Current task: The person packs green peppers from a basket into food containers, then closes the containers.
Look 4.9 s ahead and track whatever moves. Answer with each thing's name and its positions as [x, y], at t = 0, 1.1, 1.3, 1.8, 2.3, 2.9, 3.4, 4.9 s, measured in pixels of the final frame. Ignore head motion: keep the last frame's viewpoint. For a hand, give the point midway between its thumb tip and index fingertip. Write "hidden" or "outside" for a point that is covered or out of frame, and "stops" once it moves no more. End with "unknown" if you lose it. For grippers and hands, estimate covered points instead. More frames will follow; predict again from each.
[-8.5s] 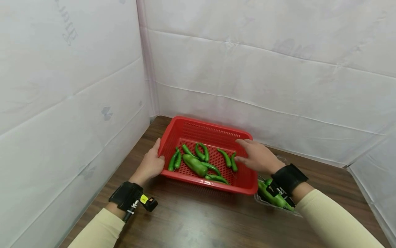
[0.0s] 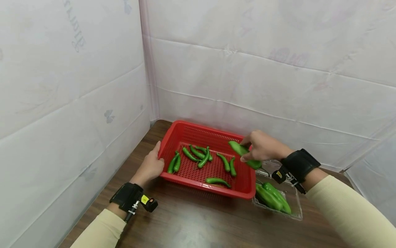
large green pepper: [245, 154] [266, 158] [270, 162] [275, 174] [276, 182] [273, 188] stops
right hand: [236, 158] [258, 161] [262, 165] [267, 175] [267, 182] [264, 188] [263, 186] [239, 155]

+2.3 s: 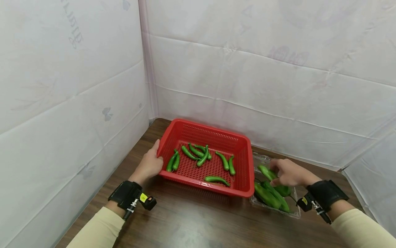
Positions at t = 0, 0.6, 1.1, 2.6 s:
large green pepper: [275, 180] [272, 187] stops
right hand: [266, 181] [263, 187] [262, 185] [238, 154]

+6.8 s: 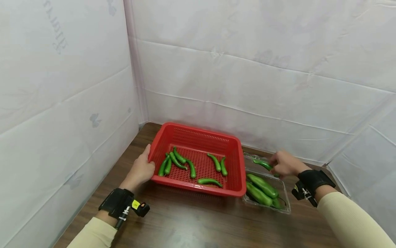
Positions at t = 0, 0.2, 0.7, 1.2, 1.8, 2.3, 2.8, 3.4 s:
small curved green pepper: [265, 165] [268, 169] [270, 176] [268, 181] [270, 185] hidden hidden hidden
right hand: [267, 173] [270, 176] [272, 182] [270, 185] [270, 186] [267, 179] [252, 155] [211, 146]

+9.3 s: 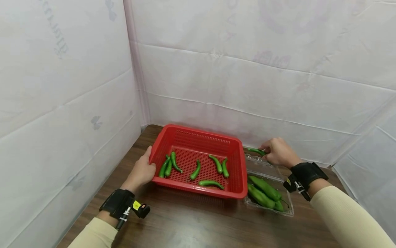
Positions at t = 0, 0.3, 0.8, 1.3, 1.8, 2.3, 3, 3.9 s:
small slender green pepper: [258, 152] [267, 158] [272, 174] [271, 180] [271, 182] [271, 183] [271, 183] hidden
right hand: [256, 155] [264, 160] [269, 177] [267, 183] [269, 184] [268, 182] [250, 160] [212, 162]

